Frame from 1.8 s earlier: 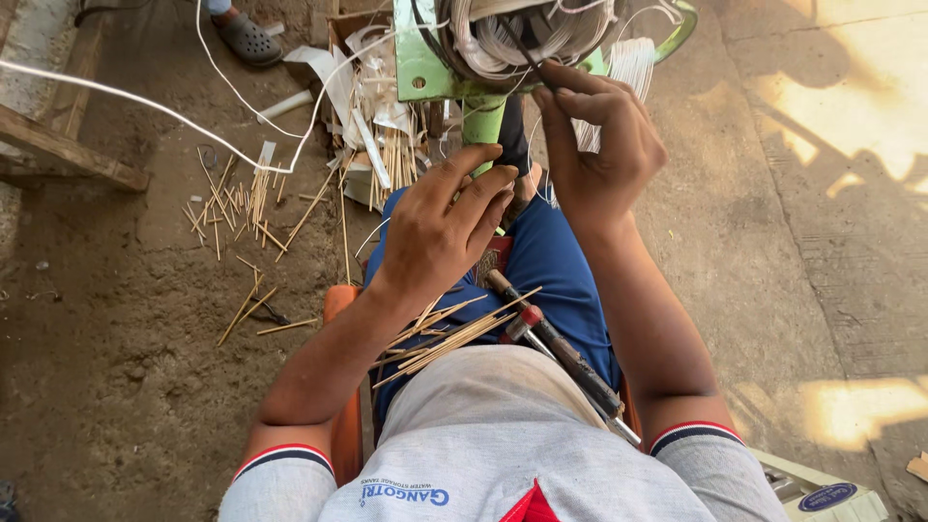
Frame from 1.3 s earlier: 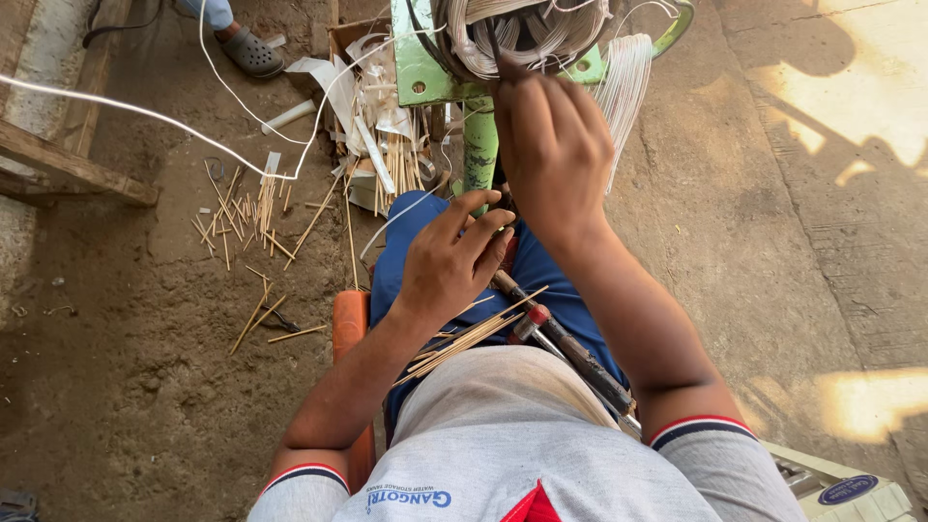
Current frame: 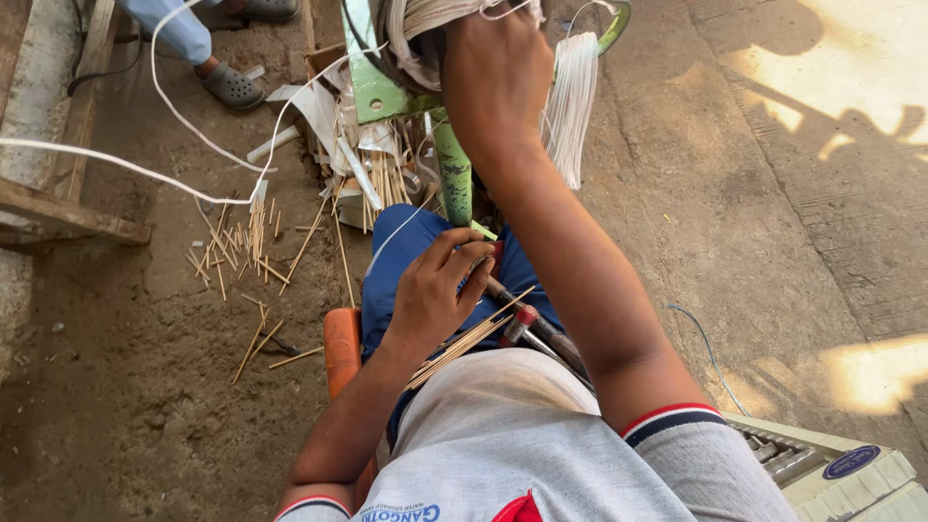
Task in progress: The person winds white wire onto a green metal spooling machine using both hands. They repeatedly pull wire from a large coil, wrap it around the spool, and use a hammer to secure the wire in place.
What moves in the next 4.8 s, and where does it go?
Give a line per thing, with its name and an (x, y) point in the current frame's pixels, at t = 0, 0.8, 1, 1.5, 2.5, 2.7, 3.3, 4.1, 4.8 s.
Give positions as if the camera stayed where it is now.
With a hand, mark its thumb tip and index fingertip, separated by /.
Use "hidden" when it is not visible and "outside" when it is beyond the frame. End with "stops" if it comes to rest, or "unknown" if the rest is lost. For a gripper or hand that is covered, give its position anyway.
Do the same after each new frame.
left hand: (493, 263)/(486, 249) (487, 274)/(480, 261) (487, 275)/(480, 264) (489, 285)/(486, 274) (493, 291)/(490, 280) (490, 295)/(486, 283) (487, 311)/(482, 302) (486, 314)/(481, 305) (484, 319)/(481, 310)
right hand: (465, 30)/(464, 24) (457, 48)/(454, 26) (466, 94)/(453, 61) (467, 62)/(460, 37) (466, 65)/(451, 42) (472, 97)/(459, 43) (459, 88)/(448, 40) (434, 99)/(442, 44) (447, 48)/(466, 38)

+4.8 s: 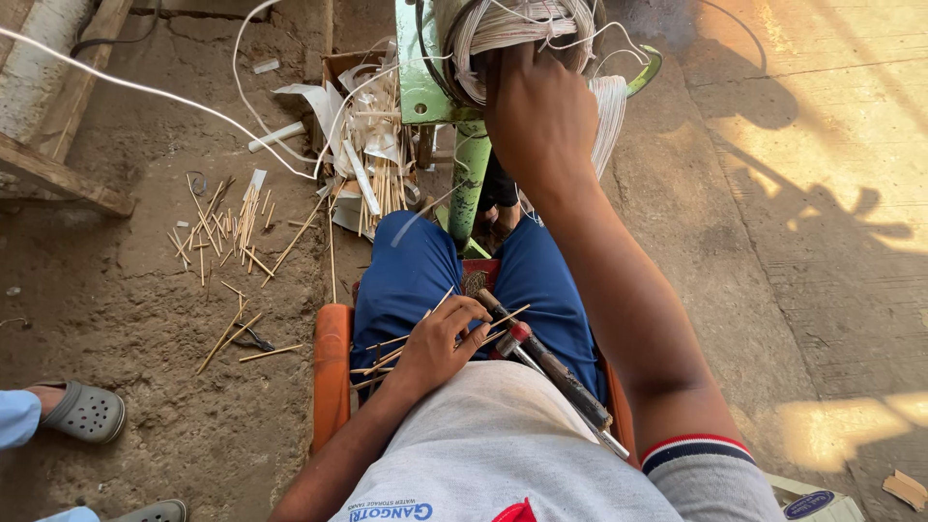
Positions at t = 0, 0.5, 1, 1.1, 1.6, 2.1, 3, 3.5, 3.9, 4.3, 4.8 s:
thin bamboo stick: hidden hidden hidden hidden hidden hidden (403, 289) (498, 183) (482, 86) hidden hidden
left hand: (487, 329)/(484, 320) (488, 332)/(485, 323) (480, 335)/(477, 324) (457, 328)/(453, 317) (352, 303)/(347, 296) (377, 333)/(374, 335) (397, 321)/(394, 310) (415, 303)/(395, 267) (431, 322)/(421, 289) (432, 324)/(424, 293) (432, 323)/(425, 295)
right hand: (499, 69)/(517, 63) (509, 67)/(505, 63) (495, 68)/(510, 66) (505, 76)/(516, 70) (559, 153)/(563, 153) (555, 269)/(566, 268) (460, 287)/(461, 260) (535, 232)/(544, 237) (499, 132)/(509, 144) (469, 96)/(472, 84) (478, 124)/(467, 66)

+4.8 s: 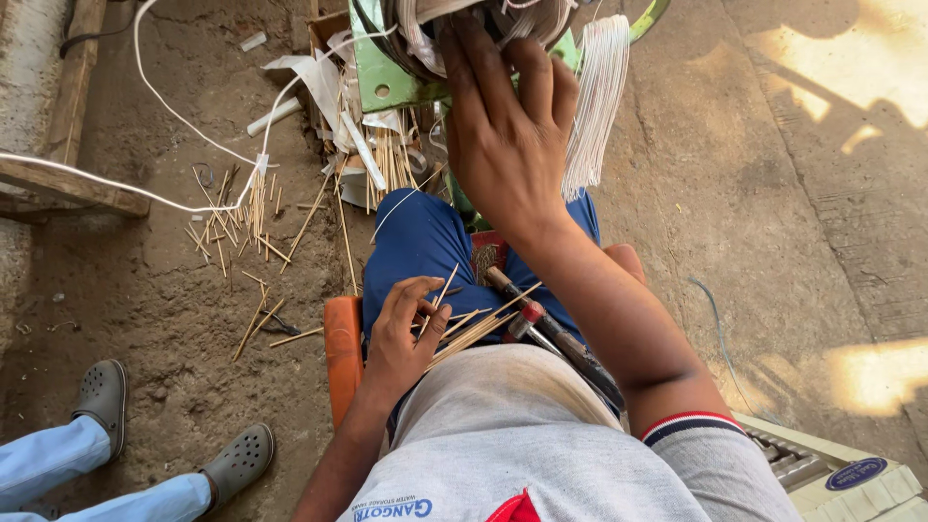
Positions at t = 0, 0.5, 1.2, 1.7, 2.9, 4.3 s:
left hand: (450, 308)/(440, 279) (453, 308)/(443, 277) (500, 116)/(494, 41) (509, 84)/(479, 19) (470, 130)/(450, 89) (385, 75)/(393, 35)
right hand: (476, 92)/(455, 27) (460, 69)/outside (517, 78)/(514, 24) (531, 29)/outside (539, 210)/(539, 195) (579, 192)/(572, 208)

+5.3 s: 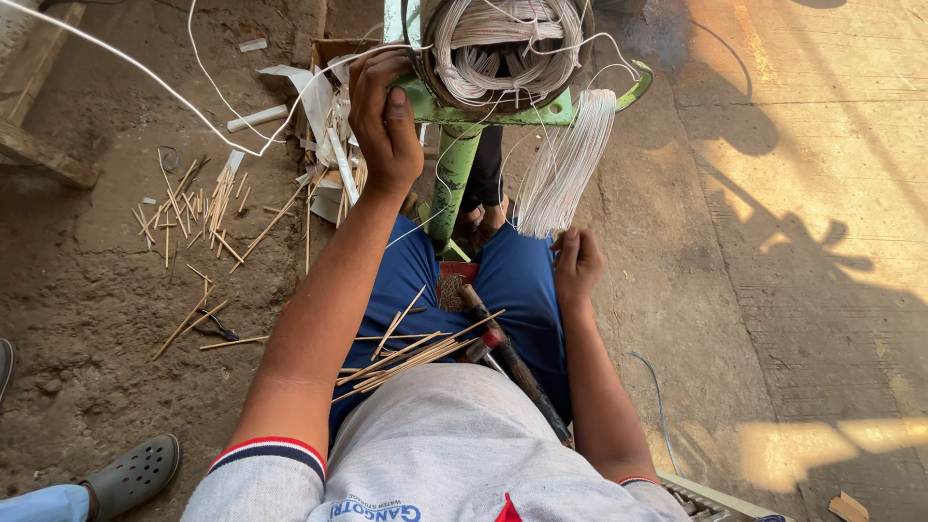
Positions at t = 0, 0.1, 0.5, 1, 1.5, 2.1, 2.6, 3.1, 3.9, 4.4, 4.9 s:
white wire coil: (567, 164) (567, 164) (567, 164) (595, 168) (629, 124) (671, 259) (557, 311) (457, 333) (489, 320) (491, 311) (482, 292)
left hand: (397, 88)/(412, 64) (397, 88)/(413, 66) (401, 83)/(416, 63) (390, 84)/(408, 65) (400, 78)/(412, 61) (503, 309)/(515, 281) (440, 302)/(470, 275) (409, 337)/(449, 346) (461, 367)/(498, 346) (468, 311)/(522, 254) (452, 283)/(496, 216)
right hand: (573, 225)/(561, 235) (590, 205)/(578, 209) (591, 111)/(596, 97) (621, 104)/(603, 87) (671, 65)/(665, 42) (770, 300)/(757, 291) (655, 314)/(641, 314) (558, 298)/(580, 258) (519, 284)/(516, 261) (529, 246)/(535, 237) (491, 350)/(544, 268)

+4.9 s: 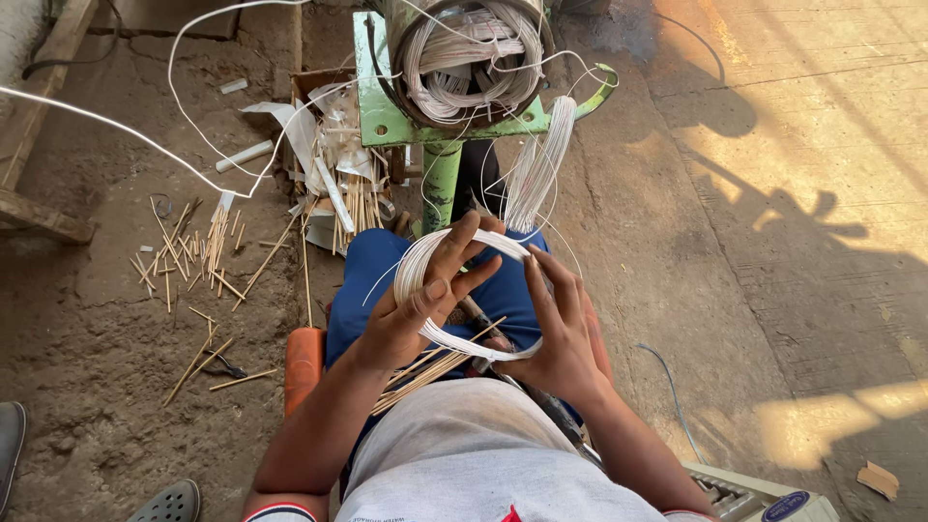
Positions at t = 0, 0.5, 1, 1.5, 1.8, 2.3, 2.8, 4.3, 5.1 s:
white wire coil: (471, 294) (476, 289) (496, 257) (441, 262) (467, 273) (464, 301) (482, 309) (474, 268) (469, 295)
left hand: (437, 287)/(473, 218) (433, 268)/(479, 202) (421, 291)/(469, 300) (344, 264)/(386, 296) (371, 267)/(410, 302) (412, 256)/(447, 291) (443, 296)/(470, 327) (446, 230)/(499, 194) (442, 246)/(497, 216)
right hand: (488, 351)/(528, 263) (478, 370)/(482, 313) (487, 328)/(496, 308) (498, 352)/(504, 333) (515, 353)/(522, 351) (533, 331)/(516, 313) (512, 275)/(509, 248) (481, 336)/(525, 247) (541, 244)/(542, 240)

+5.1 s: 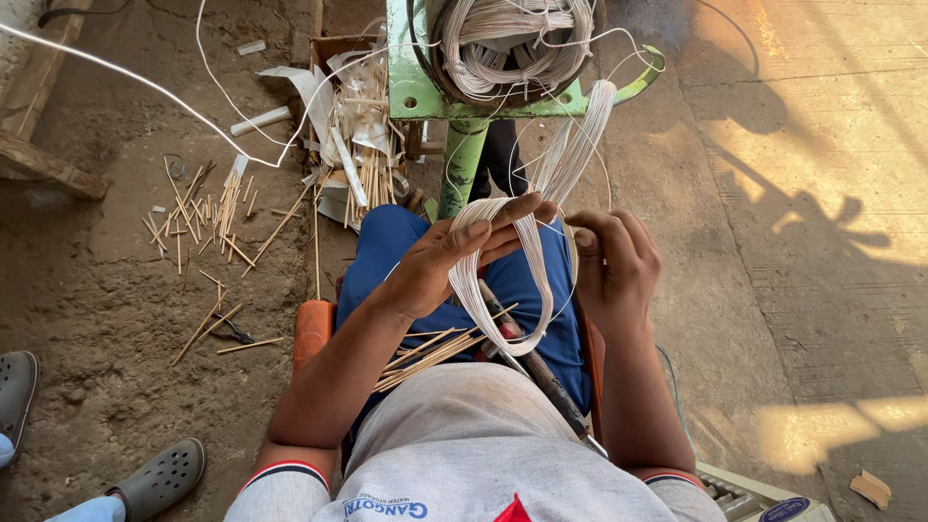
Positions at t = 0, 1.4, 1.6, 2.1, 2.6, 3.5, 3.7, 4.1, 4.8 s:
white wire coil: (500, 273) (503, 270) (509, 272) (504, 278) (503, 279) (505, 277) (506, 271) (531, 236) (534, 190)
left hand: (478, 219)/(533, 192) (476, 213)/(521, 181) (485, 229)/(523, 190) (480, 233)/(521, 197) (479, 232)/(522, 198) (485, 232)/(525, 193) (486, 221)/(530, 180) (519, 144)/(575, 106) (509, 120)/(546, 118)
right hand: (576, 225)/(576, 220) (539, 254)/(540, 227) (541, 251)/(544, 225) (536, 254)/(540, 229) (535, 254)/(539, 230) (538, 253)/(542, 227) (543, 248)/(553, 217) (563, 218)/(571, 169) (595, 166)/(578, 104)

